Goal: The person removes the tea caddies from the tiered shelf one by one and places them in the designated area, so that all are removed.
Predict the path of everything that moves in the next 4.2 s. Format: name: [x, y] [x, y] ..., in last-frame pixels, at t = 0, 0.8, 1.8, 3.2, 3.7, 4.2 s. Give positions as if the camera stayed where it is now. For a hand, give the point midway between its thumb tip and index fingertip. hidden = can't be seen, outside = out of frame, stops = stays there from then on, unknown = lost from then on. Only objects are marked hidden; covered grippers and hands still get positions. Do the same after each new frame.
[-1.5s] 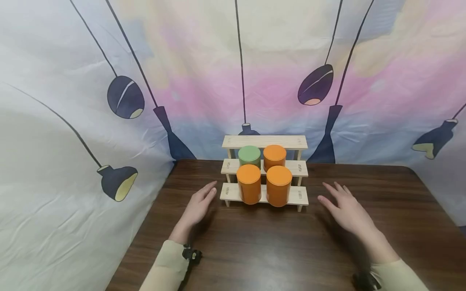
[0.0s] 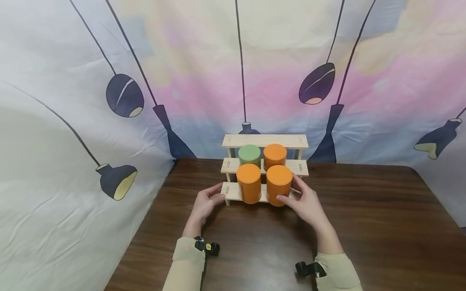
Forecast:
tall orange tea caddy: [279, 186] [279, 186] [280, 186] [336, 177] [330, 181] [329, 182]
right hand: [277, 184] [276, 184] [277, 185] [335, 176] [329, 179] [328, 180]

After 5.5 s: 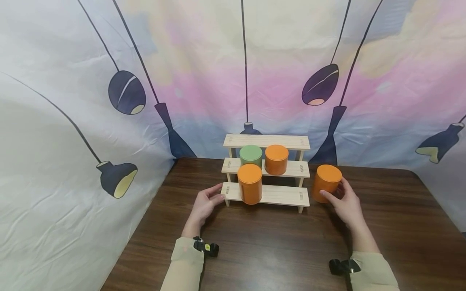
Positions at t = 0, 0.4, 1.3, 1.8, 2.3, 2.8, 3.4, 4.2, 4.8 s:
right hand: [324, 182] [327, 184] [326, 185] [326, 183] [347, 171] [357, 169] [282, 175] [253, 181] [252, 183]

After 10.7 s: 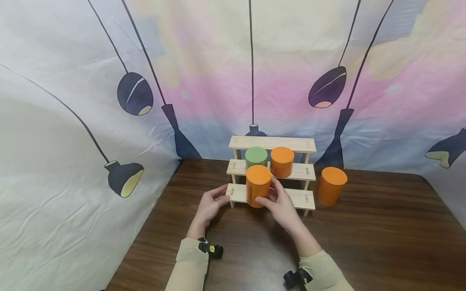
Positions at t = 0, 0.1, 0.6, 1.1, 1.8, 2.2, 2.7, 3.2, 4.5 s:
tall orange tea caddy: [258, 186] [260, 184] [282, 179] [307, 178] [356, 164] [374, 164] [377, 167] [373, 172] [359, 187]
right hand: [256, 186] [257, 185] [279, 180] [303, 181] [347, 169] [368, 169] [372, 171] [369, 175] [360, 188]

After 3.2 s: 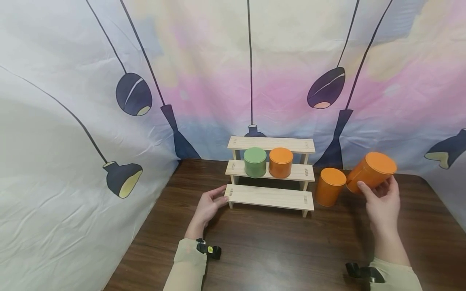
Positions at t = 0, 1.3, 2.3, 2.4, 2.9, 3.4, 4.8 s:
tall orange tea caddy: [371, 173] [358, 188] stops
right hand: [368, 176] [359, 189] [357, 193] [358, 193] [357, 193] [361, 189] [341, 165]

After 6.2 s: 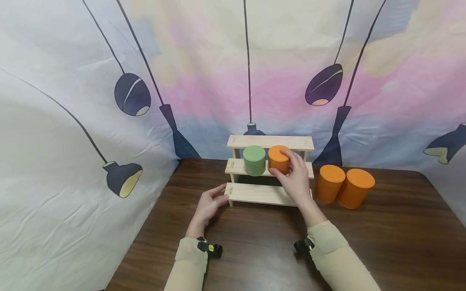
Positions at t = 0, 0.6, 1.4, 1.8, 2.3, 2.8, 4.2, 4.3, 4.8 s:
short orange tea caddy: [280, 161] [280, 161] [290, 168] [304, 172] [336, 173] [365, 169] [397, 182] [395, 184] [386, 195]
right hand: [270, 160] [271, 160] [281, 168] [296, 173] [333, 176] [360, 169] [400, 178] [399, 180] [387, 189]

